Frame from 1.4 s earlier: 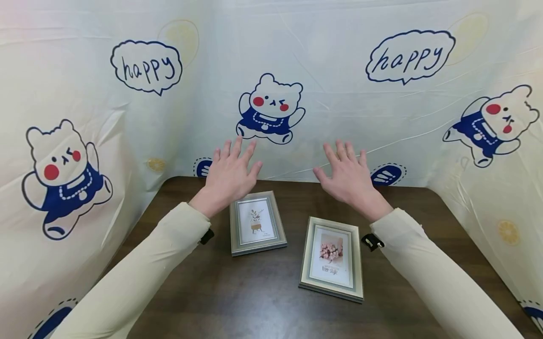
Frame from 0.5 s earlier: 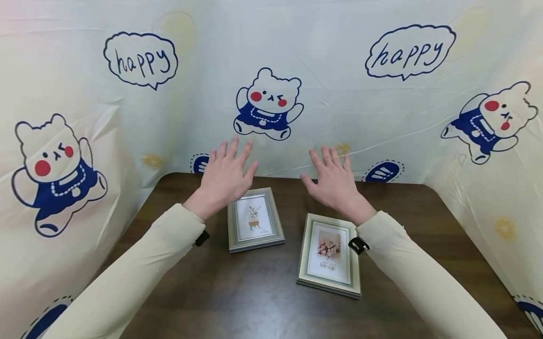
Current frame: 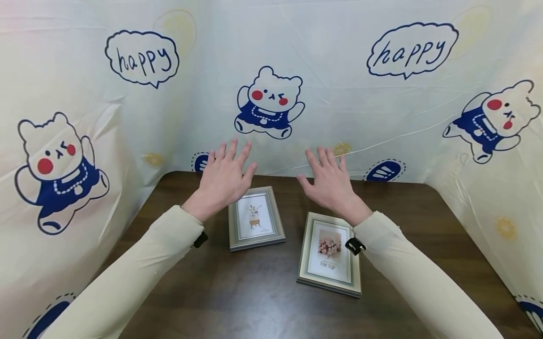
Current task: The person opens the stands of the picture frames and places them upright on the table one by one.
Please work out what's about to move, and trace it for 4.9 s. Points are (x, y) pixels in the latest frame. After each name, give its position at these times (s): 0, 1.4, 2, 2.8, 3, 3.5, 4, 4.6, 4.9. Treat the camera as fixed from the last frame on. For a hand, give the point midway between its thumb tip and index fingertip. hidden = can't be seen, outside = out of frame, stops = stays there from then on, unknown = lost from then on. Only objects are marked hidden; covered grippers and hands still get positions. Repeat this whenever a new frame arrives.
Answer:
left hand: (245, 154) (235, 168) (229, 182) (225, 205) (227, 213) (226, 220) (221, 222) (224, 229) (226, 232)
right hand: (295, 163) (281, 182) (276, 188) (268, 198) (267, 199) (265, 202) (265, 206) stops

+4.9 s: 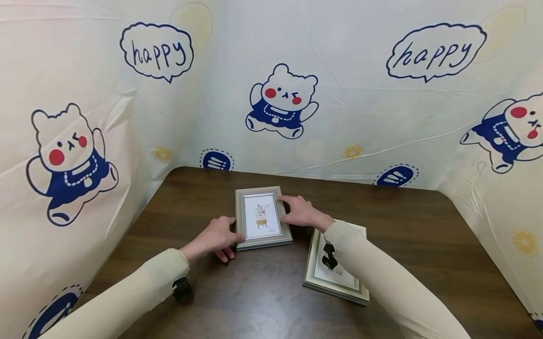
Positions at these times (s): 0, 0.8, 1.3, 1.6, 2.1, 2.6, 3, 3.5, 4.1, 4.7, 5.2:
silver picture frame with potted plant print: (262, 217) (262, 216) (262, 215) (261, 215) (261, 214) (262, 214) (262, 211) (263, 209) (263, 205) stops
left hand: (234, 231) (233, 229) (231, 226) (231, 226) (230, 225) (231, 225) (232, 222) (232, 220) (232, 217) stops

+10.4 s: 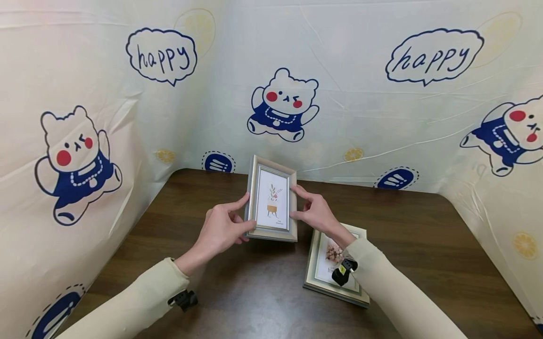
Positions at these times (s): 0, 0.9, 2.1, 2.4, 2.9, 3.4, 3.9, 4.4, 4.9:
left hand: (245, 209) (247, 207) (252, 206) (253, 207) (254, 210) (253, 210) (254, 211) (255, 214) (258, 215)
right hand: (283, 200) (283, 198) (284, 199) (284, 199) (283, 200) (290, 192) (288, 184) (281, 174) (272, 163)

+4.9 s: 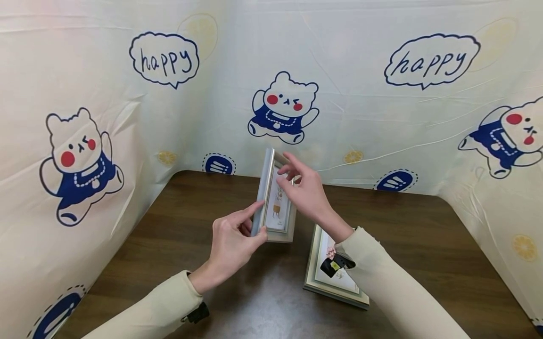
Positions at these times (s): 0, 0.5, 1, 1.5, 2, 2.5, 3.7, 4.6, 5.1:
left hand: (258, 215) (259, 220) (261, 223) (261, 224) (262, 224) (264, 227) (267, 226) (271, 232) (273, 236)

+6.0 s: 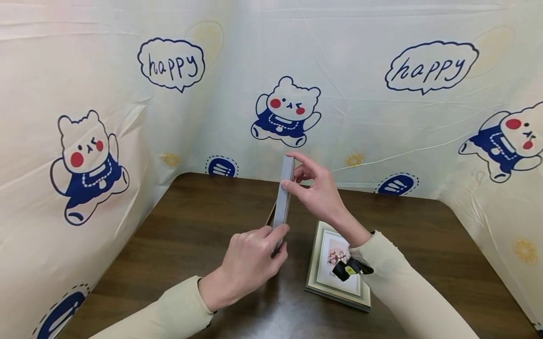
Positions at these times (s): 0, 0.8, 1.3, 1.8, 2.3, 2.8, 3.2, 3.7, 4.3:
left hand: (277, 238) (286, 235) (258, 192) (268, 201) (272, 202) (273, 203) stops

